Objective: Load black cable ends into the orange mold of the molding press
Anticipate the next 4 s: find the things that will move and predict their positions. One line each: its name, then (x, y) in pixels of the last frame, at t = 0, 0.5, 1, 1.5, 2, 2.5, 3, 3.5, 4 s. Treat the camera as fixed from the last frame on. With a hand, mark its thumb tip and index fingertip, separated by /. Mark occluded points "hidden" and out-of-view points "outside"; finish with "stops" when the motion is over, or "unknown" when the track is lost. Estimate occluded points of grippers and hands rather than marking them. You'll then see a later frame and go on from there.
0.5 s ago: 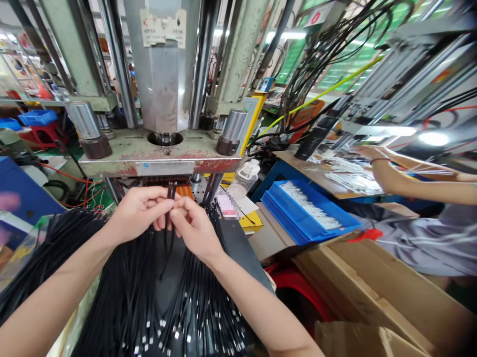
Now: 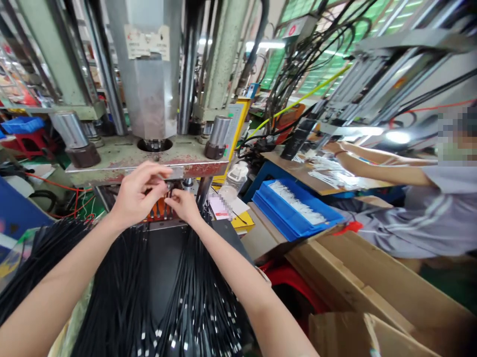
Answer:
pair of flat black cables: hidden hidden hidden hidden (170, 239) (173, 222) (181, 199) (186, 193) (179, 201)
left hand: (165, 185)/(167, 177) (170, 225)/(173, 209) (172, 183)/(171, 181) (110, 240)/(103, 248) (126, 221)/(123, 224) (181, 211)/(180, 212) (186, 166)/(187, 164) (194, 164)/(194, 158) (172, 218)/(176, 211)
right hand: (165, 202)/(169, 206) (169, 197)/(166, 196) (169, 198)/(173, 198) (195, 234)/(201, 240) (169, 243)/(165, 241) (178, 214)/(179, 222) (173, 233)/(169, 232) (176, 212)/(178, 215) (178, 195)/(178, 196)

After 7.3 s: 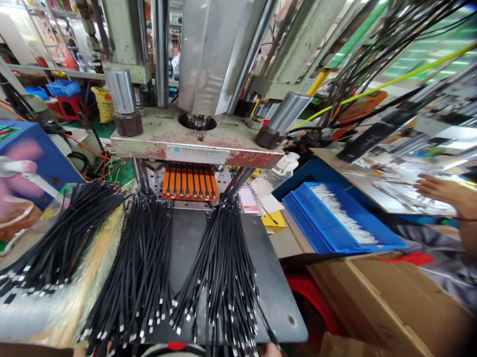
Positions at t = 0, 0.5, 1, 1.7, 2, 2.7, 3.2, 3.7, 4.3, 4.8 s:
pair of flat black cables: hidden hidden hidden hidden hidden hidden (189, 204) (155, 215) (136, 222) (137, 221)

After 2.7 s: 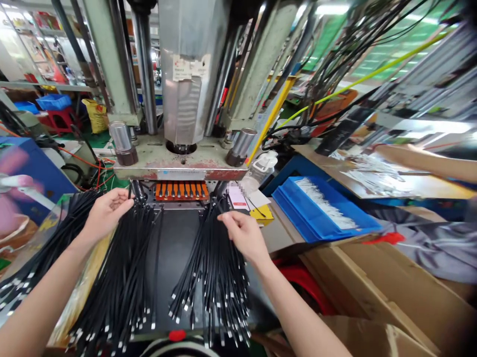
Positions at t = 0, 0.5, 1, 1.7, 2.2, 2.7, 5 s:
bunch of black cables with molded ends: (170, 189) (170, 189) (170, 189) (170, 189) (170, 189) (170, 189) (180, 189)
pair of flat black cables: hidden (182, 215) (157, 226) (141, 233) (142, 232) (144, 239) (162, 247)
left hand: (134, 204)/(132, 200) (193, 214)/(194, 214) (141, 196)/(138, 203) (120, 210)/(106, 204) (122, 210)/(115, 200) (124, 211)/(119, 203) unknown
right hand: (221, 215)/(218, 221) (193, 221)/(189, 222) (176, 262)/(183, 265) (155, 281)/(152, 275) (183, 192)/(179, 192) (232, 209)/(229, 211) (191, 175)/(192, 178)

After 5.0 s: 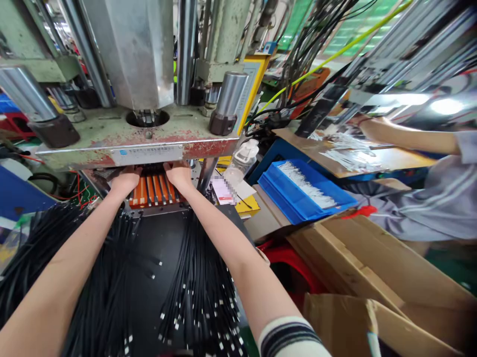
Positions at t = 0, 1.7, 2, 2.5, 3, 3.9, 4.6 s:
bunch of black cables with molded ends: (151, 181) outside outside outside stops
pair of flat black cables: (134, 258) (120, 260) (117, 256) (119, 220) (128, 198) (129, 198) (125, 198)
right hand: (165, 164)/(167, 168) (146, 261)/(146, 259) (133, 261)/(134, 263) (125, 210)/(131, 212) (137, 189)/(135, 191) (146, 189)/(151, 184) (194, 212)/(196, 218)

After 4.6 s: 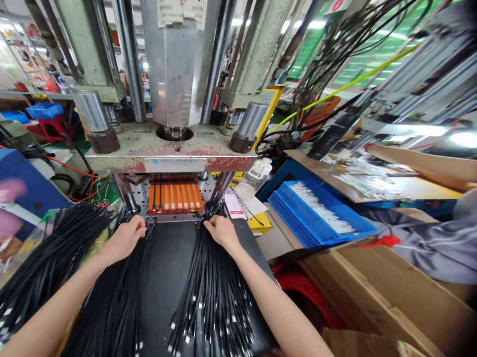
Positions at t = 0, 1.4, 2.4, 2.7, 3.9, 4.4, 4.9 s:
pair of flat black cables: hidden (174, 189) (170, 198) (172, 193) stops
left hand: (144, 226)/(144, 230) (180, 176)/(176, 167) (177, 173)/(175, 174) (152, 229)/(144, 232) unknown
right hand: (208, 221)/(210, 227) (167, 194)/(171, 199) (172, 188)/(175, 189) (205, 218)/(211, 224) unknown

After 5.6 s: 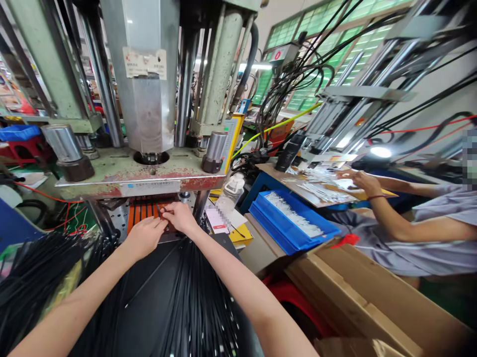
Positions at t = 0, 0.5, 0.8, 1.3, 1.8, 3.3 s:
left hand: (161, 230)/(166, 226) (165, 207)/(165, 203) (168, 193)/(167, 193) (129, 258)/(122, 261) (120, 254)/(119, 256) (181, 201)/(186, 201)
right hand: (164, 214)/(160, 213) (167, 205)/(168, 203) (164, 208)/(169, 207) (184, 243)/(178, 242) (190, 247)/(186, 246) (174, 213)/(174, 217)

